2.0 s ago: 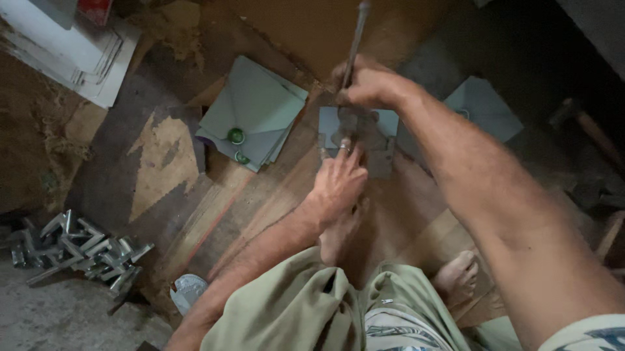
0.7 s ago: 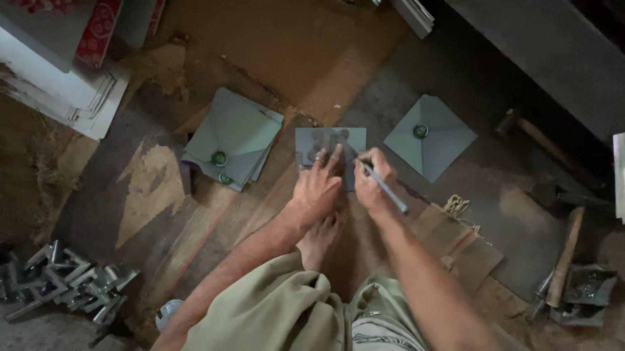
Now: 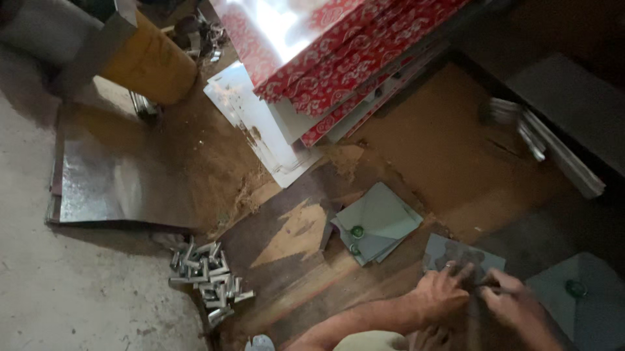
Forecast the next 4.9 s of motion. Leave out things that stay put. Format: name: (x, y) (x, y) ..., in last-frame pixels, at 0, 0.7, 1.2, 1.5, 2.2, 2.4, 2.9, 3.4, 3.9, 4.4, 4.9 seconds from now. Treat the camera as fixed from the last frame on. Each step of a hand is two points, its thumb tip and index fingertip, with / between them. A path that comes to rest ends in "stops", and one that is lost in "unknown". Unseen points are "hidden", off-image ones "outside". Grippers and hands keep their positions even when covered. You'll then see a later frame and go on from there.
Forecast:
metal scriber rod: (475, 310) (579, 324) (588, 315) (591, 323) (445, 255) (449, 246) (455, 232) (466, 223) (496, 229) (549, 292) (514, 340)
gray shaped metal template: (461, 268) (461, 269) (463, 282) (462, 282) (464, 294) (461, 290) (462, 285) (461, 281) stops
left hand: (461, 319)/(461, 300) (454, 306)/(454, 301) (462, 316)/(460, 305) (463, 318)/(464, 306) (460, 333)/(460, 324) (457, 332)/(461, 322) (456, 327)/(455, 318) (453, 335)/(457, 307) (453, 323)/(454, 308) (454, 318)/(452, 309) (456, 311)/(457, 303)
right hand: (481, 291)/(485, 287) (518, 289)/(518, 290) (523, 290)/(526, 293) (525, 295)/(527, 297) (451, 275)/(444, 271) (446, 266)/(439, 261) (443, 263)/(441, 258) (449, 252)/(447, 247) (463, 245)/(466, 238) (499, 265)/(501, 267) (493, 296)/(501, 300)

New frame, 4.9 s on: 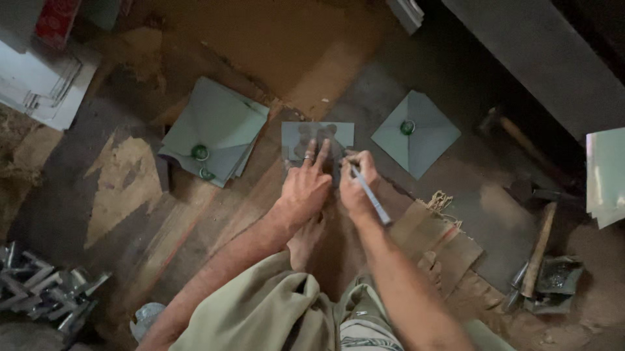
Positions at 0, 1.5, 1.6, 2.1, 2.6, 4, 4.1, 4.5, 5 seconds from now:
metal scriber rod: (367, 190) (414, 116) (474, 118) outside (425, 177) (441, 155) (449, 155) (423, 118) (334, 172)
gray shaped metal template: (317, 154) (331, 159) (349, 166) (351, 219) (354, 203) (393, 169) (398, 168) (362, 139) (312, 165)
pale green metal sheet with round logo: (317, 153) (347, 151) (382, 155) (571, 196) (424, 135) stops
pale green metal sheet with round logo: (214, 127) (214, 127) (214, 127) (214, 127) (214, 127) (175, 122) (157, 120) (272, 137) (314, 161)
left hand: (320, 186)/(321, 178) (317, 163)/(302, 145) (318, 169)/(322, 164) (327, 216)/(331, 214) (314, 200)/(320, 195) (134, 136)/(125, 136) (123, 138)/(124, 140) (247, 166)/(247, 154) (283, 182)/(288, 182)
right hand: (346, 159)/(353, 160) (384, 141)/(387, 148) (431, 145)/(429, 154) outside (412, 193)/(402, 197) (428, 179)/(430, 180) (432, 176)/(435, 177) (401, 152)/(407, 149) (332, 203)/(348, 168)

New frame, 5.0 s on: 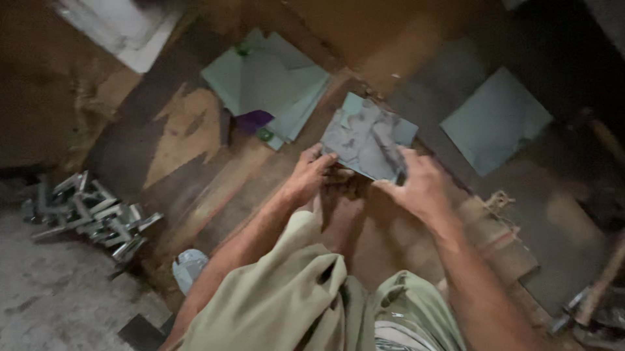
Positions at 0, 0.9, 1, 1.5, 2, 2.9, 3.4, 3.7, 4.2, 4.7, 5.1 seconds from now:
metal scriber rod: (388, 151) (387, 144) (387, 144) (383, 146) (385, 143) (404, 231) (389, 231) (404, 221) (425, 215) (388, 211) (374, 214)
left hand: (334, 154)/(338, 155) (330, 168)/(327, 146) (331, 167)/(325, 148) (330, 172)/(319, 158) (360, 172)/(371, 157) (353, 152)/(377, 154) (352, 153)/(376, 156) (356, 145)/(372, 151) (350, 151)/(374, 155) stops
right hand: (380, 182)/(403, 149) (388, 177)/(398, 146) (387, 176)/(397, 145) (387, 178)/(395, 147) (395, 172)/(407, 144) (387, 201)/(390, 206) (376, 204)/(384, 211) (388, 197)/(390, 205) (401, 193)/(406, 201) (365, 190)/(373, 196) (355, 196)/(362, 196)

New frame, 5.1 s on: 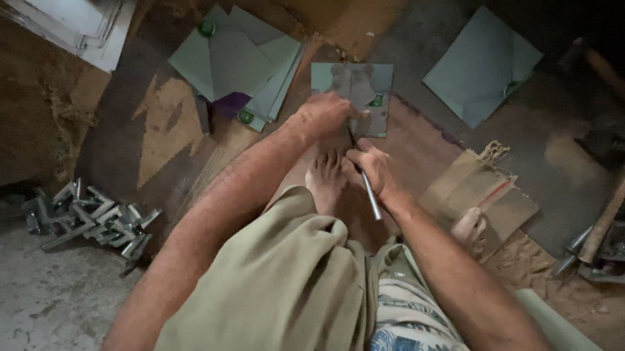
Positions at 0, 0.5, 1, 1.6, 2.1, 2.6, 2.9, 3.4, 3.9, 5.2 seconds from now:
metal scriber rod: (365, 177) (366, 175) (353, 181) (337, 176) (333, 164) (451, 131) (382, 67) (367, 70) (365, 54) (329, 76)
left hand: (337, 117)/(361, 118) (342, 110)/(363, 115) (348, 109)/(362, 113) (336, 116)/(368, 118) (342, 110)/(357, 111) (357, 136)/(366, 111) (365, 136)/(366, 115) (356, 144)/(358, 131) (358, 155)/(359, 124) (358, 147)/(364, 124)
right hand: (345, 162)/(351, 161) (344, 156)/(349, 158) (334, 173)/(337, 168) (315, 166)/(321, 161) (325, 152)/(326, 151) (403, 120)/(399, 111) (342, 76)/(341, 72) (336, 90)/(335, 87) (335, 62)/(331, 57) (334, 103)/(329, 100)

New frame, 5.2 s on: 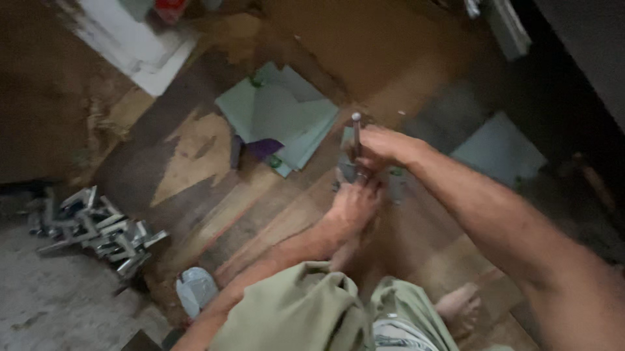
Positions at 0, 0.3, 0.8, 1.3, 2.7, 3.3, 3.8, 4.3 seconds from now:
metal scriber rod: (356, 138) (355, 137) (355, 117) (374, 99) (430, 180) (404, 217) (445, 142) (466, 166)
left hand: (371, 205)/(380, 185) (364, 221)/(376, 189) (373, 217)/(378, 182) (373, 207)/(377, 186) (368, 208)/(387, 173) (363, 209)/(383, 176) stops
right hand: (358, 163)/(353, 158) (358, 159)/(351, 155) (354, 147)/(346, 147) (365, 133)/(358, 129) (406, 151)/(407, 151) (392, 183)/(397, 182) (414, 161)/(413, 156) (418, 162)/(420, 161)

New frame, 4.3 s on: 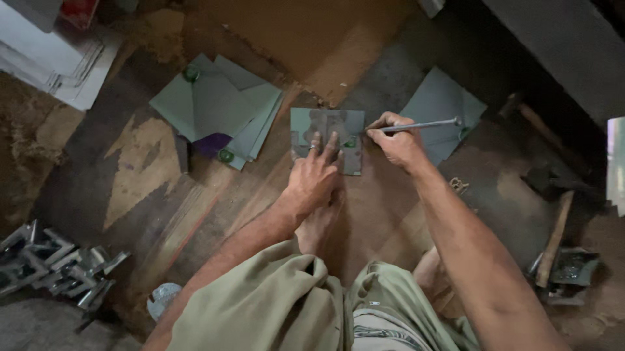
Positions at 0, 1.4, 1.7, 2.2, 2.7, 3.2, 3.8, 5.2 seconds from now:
metal scriber rod: (414, 126) (297, 117) (301, 103) (324, 72) (343, 71) (391, 116) (387, 178) (358, 107)
pale green metal sheet with round logo: (327, 141) (327, 141) (327, 141) (327, 141) (327, 141) (327, 141) (327, 141) (330, 160)
left hand: (326, 190)/(340, 153) (335, 188)/(333, 177) (334, 189)/(333, 174) (333, 187)/(335, 166) (332, 188)/(337, 159) (333, 195)/(340, 155) (332, 181)/(341, 154) (304, 165)/(284, 137)
right hand: (369, 131)/(371, 130) (314, 137)/(308, 137) (305, 129)/(300, 129) (316, 115)/(311, 109) (318, 106)/(321, 102) (350, 116)/(351, 115) (358, 150)/(361, 149) (369, 143)/(377, 139)

